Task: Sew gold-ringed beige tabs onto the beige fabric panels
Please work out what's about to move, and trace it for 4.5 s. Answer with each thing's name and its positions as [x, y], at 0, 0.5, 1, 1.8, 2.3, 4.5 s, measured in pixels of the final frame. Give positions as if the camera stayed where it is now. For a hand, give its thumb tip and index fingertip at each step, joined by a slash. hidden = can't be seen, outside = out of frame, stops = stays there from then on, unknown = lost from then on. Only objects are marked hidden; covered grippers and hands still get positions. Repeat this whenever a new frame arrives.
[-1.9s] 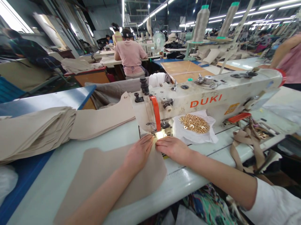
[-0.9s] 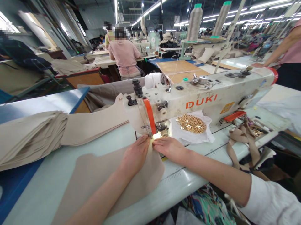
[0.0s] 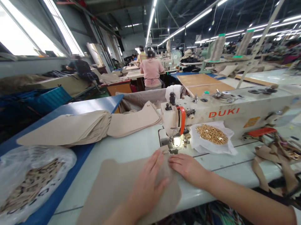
beige fabric panel: [129, 193] [105, 99] [131, 118] [130, 121] stops
beige fabric panel: [63, 128] [63, 128] [63, 128] [53, 128] [50, 129] [129, 170]
left hand: [165, 181]/[165, 158] [97, 132]/[102, 116] [142, 127]/[137, 122] [73, 131]/[75, 138] [66, 128]/[66, 133] [160, 178]/[172, 170]
right hand: [172, 168]/[169, 168] [172, 165]/[166, 161] [172, 164]/[166, 162] [172, 166]/[167, 163] [172, 168]/[167, 164] [171, 169]/[169, 169]

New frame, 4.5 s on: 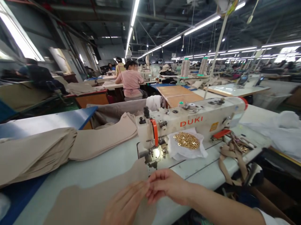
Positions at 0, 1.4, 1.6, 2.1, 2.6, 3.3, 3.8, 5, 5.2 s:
beige fabric panel: [96, 203] [109, 192] [108, 194] [103, 211] [103, 212] [104, 203] stops
small beige tab: [148, 184] [142, 164] [143, 165] [145, 171] [144, 171] [146, 170] [143, 172] [145, 172] [146, 171]
small gold ring: hidden [176, 137] [178, 143] [149, 170] [147, 169] [148, 170] [147, 171] stops
left hand: [136, 202]/[150, 189] [141, 165]/[143, 166] [142, 166]/[144, 166] [144, 175]/[148, 177] [143, 174]/[147, 177] [147, 173]/[145, 169] [143, 167]/[145, 171] [145, 174]/[141, 177] [146, 173]/[140, 177]
right hand: [147, 189]/[147, 189] [169, 139]/[170, 135] [174, 143]/[173, 144] [152, 172]/[151, 171] [150, 171]/[150, 172] [147, 173]/[149, 171] [147, 172]/[150, 170] [150, 174]/[150, 176] [148, 173]/[149, 174]

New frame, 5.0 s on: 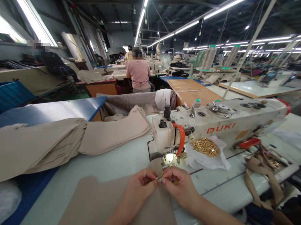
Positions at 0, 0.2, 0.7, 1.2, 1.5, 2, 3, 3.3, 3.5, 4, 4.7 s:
beige fabric panel: [113, 201] [113, 201] [113, 201] [113, 201] [113, 201] [113, 216] [110, 224] [110, 224] [110, 224] [111, 224] [111, 220]
small beige tab: [159, 179] [159, 178] [160, 178] [158, 179] [159, 179] [160, 171] [160, 171] [161, 170] [162, 169] [165, 175] [164, 175]
small gold ring: [161, 179] [161, 180] [162, 180] [160, 179] [161, 178] [163, 170] [162, 172] [163, 170] [165, 169] hidden hidden
left hand: [159, 182]/[154, 184] [160, 181]/[153, 184] [162, 181]/[157, 179] [157, 182]/[155, 180] [158, 182]/[155, 180] [152, 179]/[156, 168] [160, 178]/[163, 181] [160, 176]/[163, 182] stops
right hand: [164, 181]/[164, 184] [162, 180]/[163, 181] [164, 180]/[164, 182] [162, 181]/[161, 179] [165, 179]/[163, 184] [161, 173]/[163, 175] [165, 175]/[164, 180] [164, 173]/[164, 179] [168, 172]/[165, 175] [174, 195]/[168, 190] [183, 212]/[176, 207]

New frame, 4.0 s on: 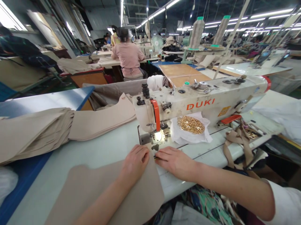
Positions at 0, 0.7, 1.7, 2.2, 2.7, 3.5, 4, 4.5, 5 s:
beige fabric panel: [106, 193] [108, 188] [109, 186] [107, 187] [106, 188] [107, 187] [107, 188] [105, 190] [118, 169]
small beige tab: [151, 152] [151, 152] [151, 154] [151, 152] [151, 152] [151, 153] [151, 152] [150, 152] [155, 140]
left hand: [148, 152]/[151, 157] [148, 152]/[151, 155] [150, 152]/[152, 155] [150, 152]/[152, 155] [149, 153]/[152, 155] [150, 152]/[153, 154] [150, 152]/[153, 154] [149, 157]/[152, 154] [154, 143]/[157, 142]
right hand: [160, 166]/[155, 163] [166, 177]/[161, 175] [153, 169]/[152, 169] [153, 162]/[153, 161] [154, 162]/[153, 161] [153, 162]/[154, 163] [153, 162]/[153, 163] [153, 162]/[154, 162] [157, 149]/[158, 149]

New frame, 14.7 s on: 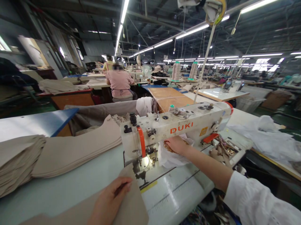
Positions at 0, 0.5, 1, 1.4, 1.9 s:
beige fabric panel: [90, 211] [90, 212] [86, 216] outside outside
left hand: [129, 184]/[132, 184] [129, 184]/[132, 184] [130, 184]/[131, 181] [128, 190]/[131, 190] [127, 191]/[129, 193]

